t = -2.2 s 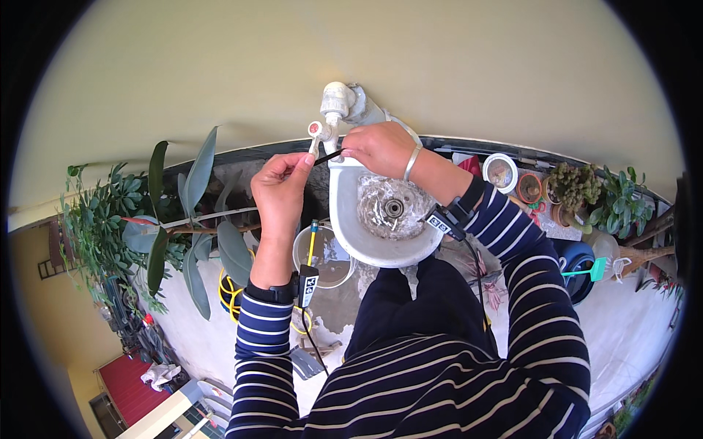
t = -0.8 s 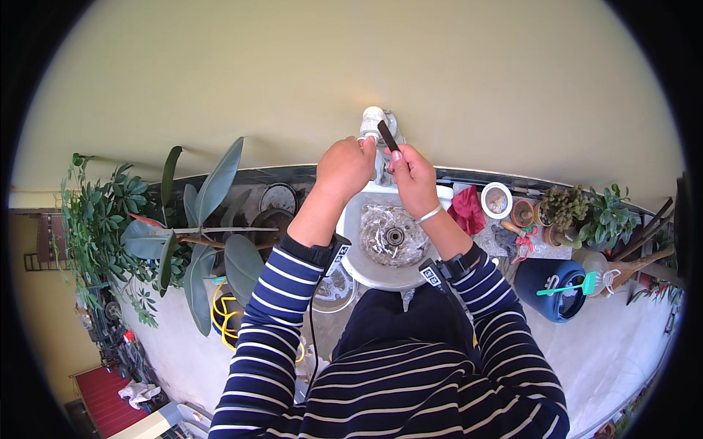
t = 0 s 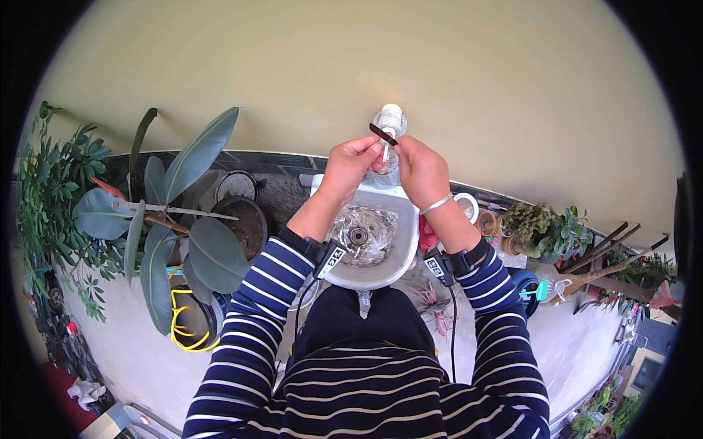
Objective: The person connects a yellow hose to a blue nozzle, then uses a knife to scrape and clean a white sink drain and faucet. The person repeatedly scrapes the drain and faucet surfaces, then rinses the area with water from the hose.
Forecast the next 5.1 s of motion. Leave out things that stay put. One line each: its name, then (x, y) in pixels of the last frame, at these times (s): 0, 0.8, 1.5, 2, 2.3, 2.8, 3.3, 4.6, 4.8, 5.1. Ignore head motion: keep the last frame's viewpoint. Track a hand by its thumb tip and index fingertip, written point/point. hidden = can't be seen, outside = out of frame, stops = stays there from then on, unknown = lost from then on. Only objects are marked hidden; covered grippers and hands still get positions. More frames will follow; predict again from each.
utility knife with blue handle and dark blade: (392, 140) (392, 145) (392, 141) (396, 156) (432, 212) (415, 254) (395, 249) (423, 225) (401, 190) (400, 201)
left hand: (380, 145)/(383, 138) (392, 163)/(392, 146) (389, 160)/(388, 144) (387, 162)/(386, 145) (298, 231)/(303, 233) (292, 292)/(295, 289) (291, 241)/(295, 241) (376, 123)/(381, 144) (370, 121)/(392, 139) (367, 123)/(390, 136)
right hand: (398, 149)/(399, 150) (400, 151)/(402, 152) (397, 146)/(402, 149) (402, 162)/(406, 164) (433, 216)/(433, 222) (415, 257)/(416, 258) (397, 253)/(399, 254) (427, 231)/(425, 233) (405, 197)/(401, 200) (403, 205)/(399, 208)

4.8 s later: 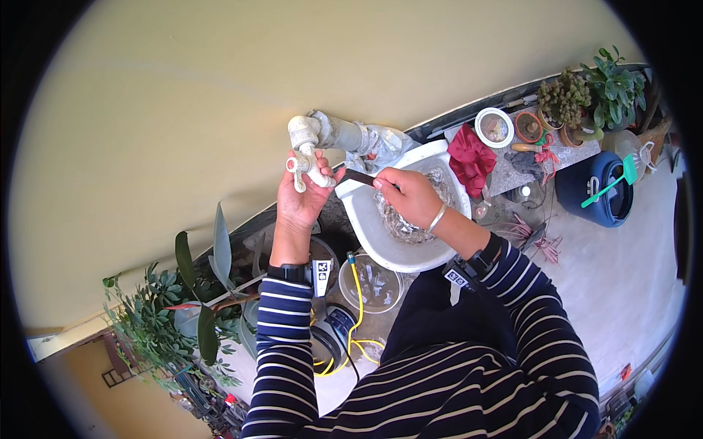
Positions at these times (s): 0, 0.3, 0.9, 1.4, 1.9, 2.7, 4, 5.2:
utility knife with blue handle and dark blade: (371, 181) (387, 186) (320, 157) (327, 184) (321, 170) (330, 179) (326, 182) (407, 180)
left hand: (288, 150)/(322, 145) (294, 150)/(320, 143) (293, 184)/(304, 172) (312, 181)/(311, 172) (309, 181)/(311, 172) (307, 182)/(307, 169) (308, 182)/(310, 168) (337, 181)/(333, 172)
right hand: (378, 186)/(380, 190) (392, 189)/(392, 193) (325, 161)/(326, 165) (329, 182)/(333, 186) (329, 174)/(330, 175) (336, 176)/(337, 174) (337, 174)/(334, 173) (409, 186)/(408, 192)

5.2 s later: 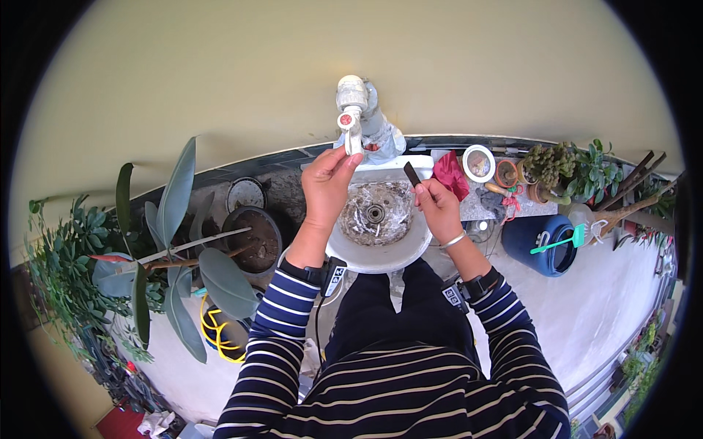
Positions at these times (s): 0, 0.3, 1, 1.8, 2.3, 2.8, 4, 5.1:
utility knife with blue handle and dark blade: (416, 182) (411, 185) (433, 166) (426, 163) (417, 134) (421, 163) (466, 199) (488, 243)
left hand: (359, 158)/(357, 147) (341, 123)/(378, 131) (355, 120)/(377, 128) (357, 108)/(383, 121) (364, 126)/(384, 119) (364, 127)/(389, 138) (358, 129)/(350, 140) (331, 112)/(308, 124)
right hand: (417, 188)/(413, 193) (413, 191)/(409, 196) (430, 163)/(426, 169) (419, 150)/(414, 156) (398, 123)/(397, 127) (409, 151)/(406, 155) (467, 204)/(465, 210) (486, 245)/(484, 248)

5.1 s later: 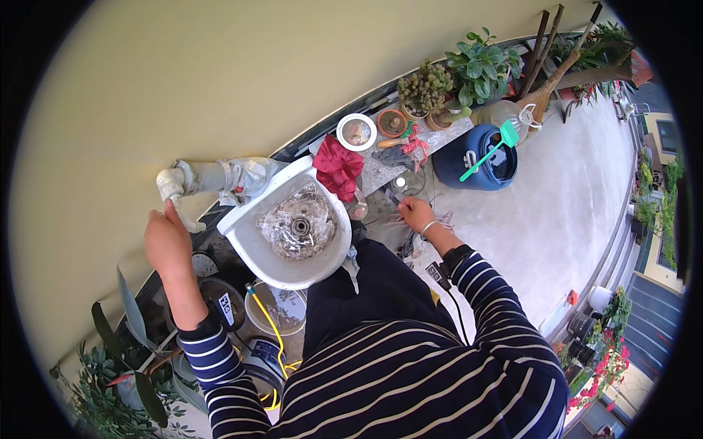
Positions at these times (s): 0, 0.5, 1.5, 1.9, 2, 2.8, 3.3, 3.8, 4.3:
utility knife with blue handle and dark blade: (398, 204) (394, 196) (374, 177) stops
left hand: (169, 204)/(164, 221) (171, 222)/(177, 231) (220, 277)/(230, 288) (247, 307)/(256, 314) (255, 317)/(264, 323) (285, 318)/(290, 313) (272, 314)/(275, 308) (257, 298)/(261, 286) (285, 311)/(288, 306)
right hand: (398, 206)/(400, 209) (388, 195)/(388, 195) (385, 170)/(382, 163) (390, 184)/(388, 175) (385, 190)/(382, 182) (283, 292)/(284, 296) (282, 292)/(279, 299) (269, 284)/(266, 275) (300, 288)/(296, 287)

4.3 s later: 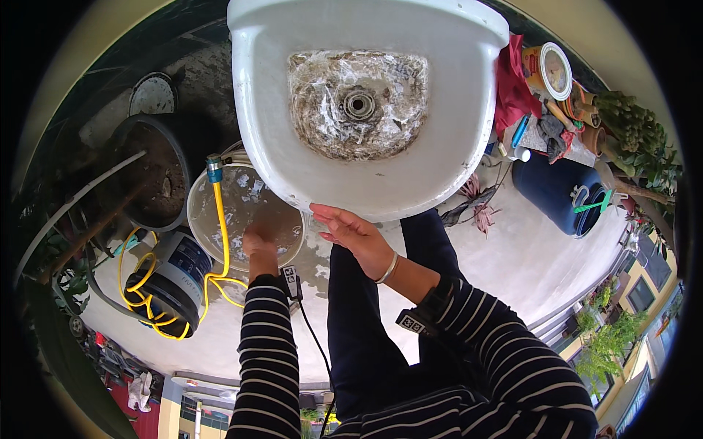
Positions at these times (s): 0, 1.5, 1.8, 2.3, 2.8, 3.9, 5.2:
round metal drain strainer: (358, 104) (358, 104) (358, 103) (360, 103) (360, 102) (353, 104) (343, 178)
left hand: (249, 219)/(256, 213) (255, 203)/(271, 208) (292, 166)/(310, 154) (253, 199)/(274, 181) (251, 226)/(254, 225) (275, 174)/(284, 169) (327, 181)/(316, 172)
right hand: (333, 221)/(315, 209) (374, 118)/(375, 118) (375, 118)/(376, 119) (379, 119)/(381, 120) (379, 117)/(379, 118) (361, 111)/(352, 103) (346, 202)/(349, 167)

